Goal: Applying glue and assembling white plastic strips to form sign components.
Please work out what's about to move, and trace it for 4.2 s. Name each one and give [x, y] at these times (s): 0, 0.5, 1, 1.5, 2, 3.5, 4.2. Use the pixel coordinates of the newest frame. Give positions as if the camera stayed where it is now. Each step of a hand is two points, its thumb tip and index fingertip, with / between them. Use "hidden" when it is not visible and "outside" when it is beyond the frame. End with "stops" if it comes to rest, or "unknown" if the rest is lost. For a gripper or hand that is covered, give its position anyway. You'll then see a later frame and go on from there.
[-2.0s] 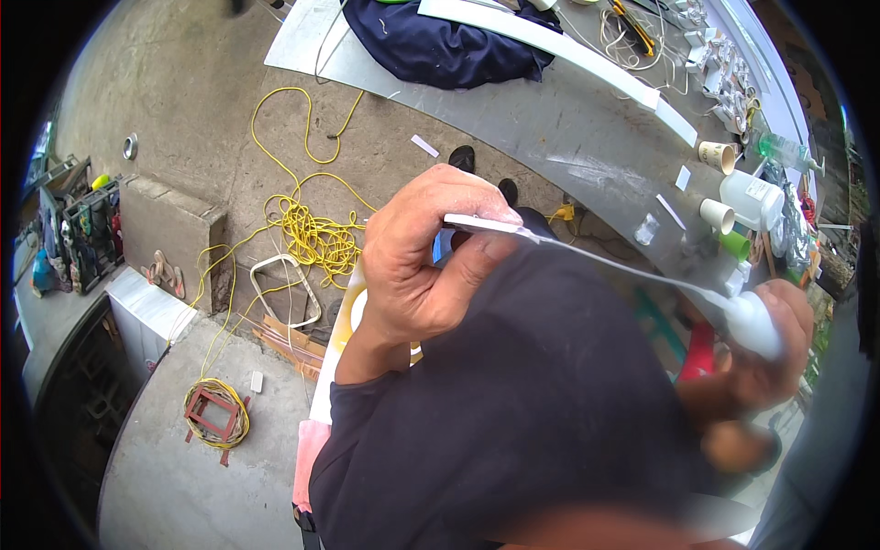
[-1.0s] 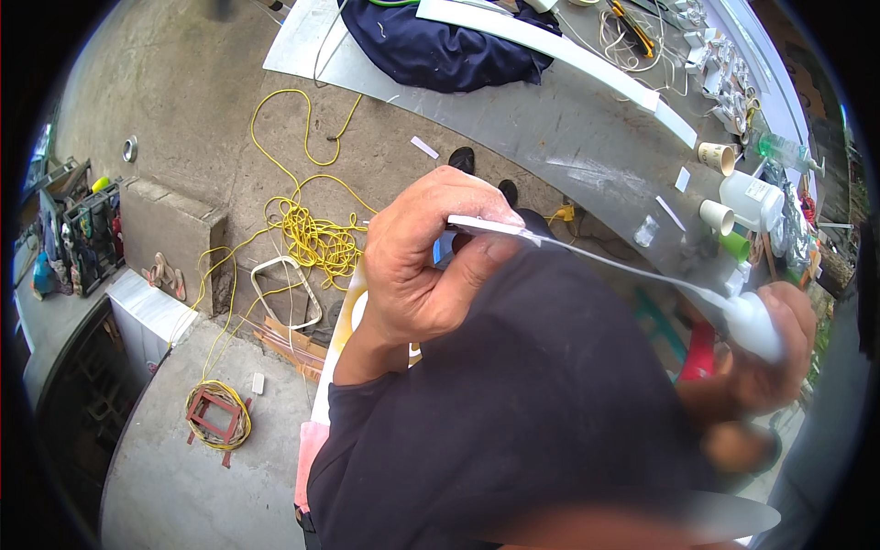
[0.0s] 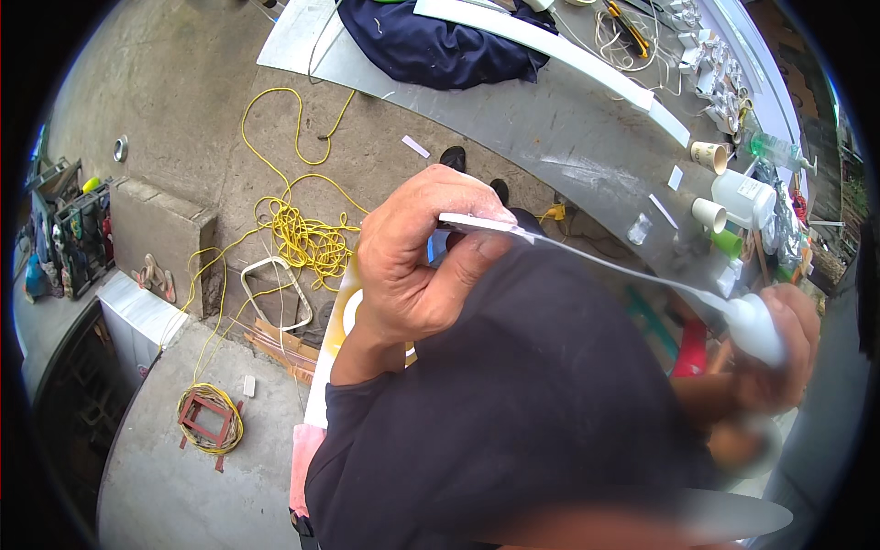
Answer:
white glue bottle with long nozzle: [753, 329] [753, 328] [754, 327] [757, 322] [760, 315] [745, 274] [671, 190]
long white plastic strip with square tab: [480, 223] [474, 225] [474, 225] [477, 222] [477, 218] [457, 222] [421, 219]
left hand: [506, 233]/[496, 210] [505, 237]/[489, 214] [503, 238]/[485, 211] [506, 234]/[486, 205] [507, 230]/[489, 203] [487, 233]/[467, 204] [431, 228]/[426, 201]
right hand: [735, 326]/[777, 299] [735, 326]/[776, 296] [737, 323]/[776, 295] [743, 320]/[782, 291] [742, 315]/[782, 283] [724, 286]/[755, 242] [663, 205]/[677, 167]

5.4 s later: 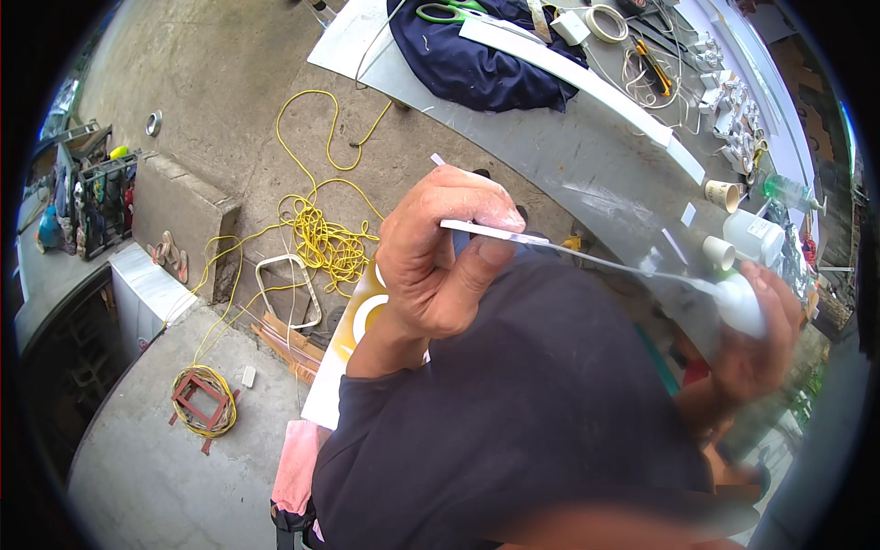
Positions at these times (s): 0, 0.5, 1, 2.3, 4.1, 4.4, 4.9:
white glue bottle with long nozzle: [740, 304] [741, 309] [730, 306] [680, 294] [681, 285] stops
long white plastic strip with square tab: [492, 232] [483, 229] hidden [594, 196] [629, 208] stops
short pointed white plastic strip: [675, 246] [675, 246] [675, 246] [675, 246] [663, 236] stops
right hand: [722, 311]/[758, 275] [728, 316]/[761, 281] [718, 313]/[752, 276] [669, 285]/[677, 290] [651, 232]/[656, 228] [650, 233]/[657, 222] [646, 231]/[652, 220]

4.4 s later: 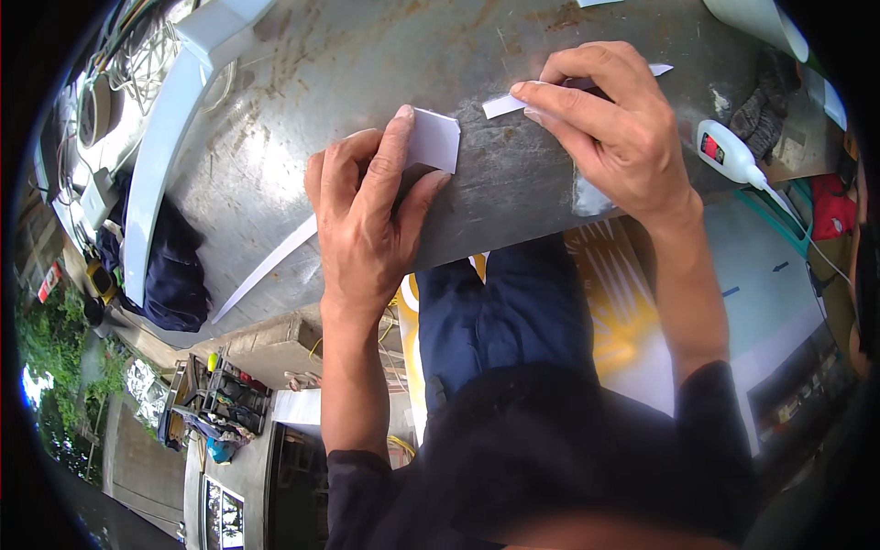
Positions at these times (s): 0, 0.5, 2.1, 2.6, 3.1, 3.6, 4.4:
short pointed white plastic strip: [577, 84] [560, 91] [549, 91] [540, 91] [537, 91] [533, 92] [553, 91]
left hand: [438, 178]/[414, 108] [438, 180]/[418, 119] [439, 182]/[419, 118] [441, 182]/[418, 117] [440, 181]/[420, 118] [441, 178]/[424, 117] [455, 193]/[448, 147]
right hand: [546, 109]/[520, 86] [530, 120]/[500, 102] [507, 115]/[498, 110] [494, 118]/[485, 108] [490, 120]/[485, 113] [476, 124]/[469, 120] [507, 175]/[485, 127]

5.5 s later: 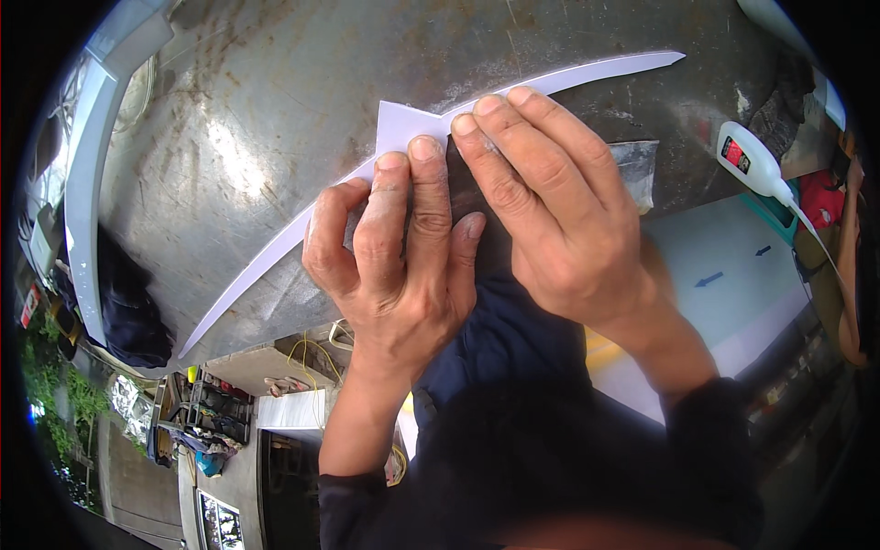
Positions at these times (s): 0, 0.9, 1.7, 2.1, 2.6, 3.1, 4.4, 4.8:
long white plastic strip with square tab: [407, 129] [403, 113] [403, 106] [400, 103] [401, 98] [402, 101] [412, 86] [407, 82]
short pointed white plastic strip: hidden [579, 69] [575, 59] [564, 53] [560, 57] [555, 56] [567, 50] [566, 50]
left hand: [468, 207]/[427, 147] [468, 195]/[431, 123] [458, 187]/[423, 117] [456, 175]/[417, 110] [469, 170]/[412, 111] [464, 167]/[414, 108] [485, 158]/[430, 93] [481, 156]/[427, 93]

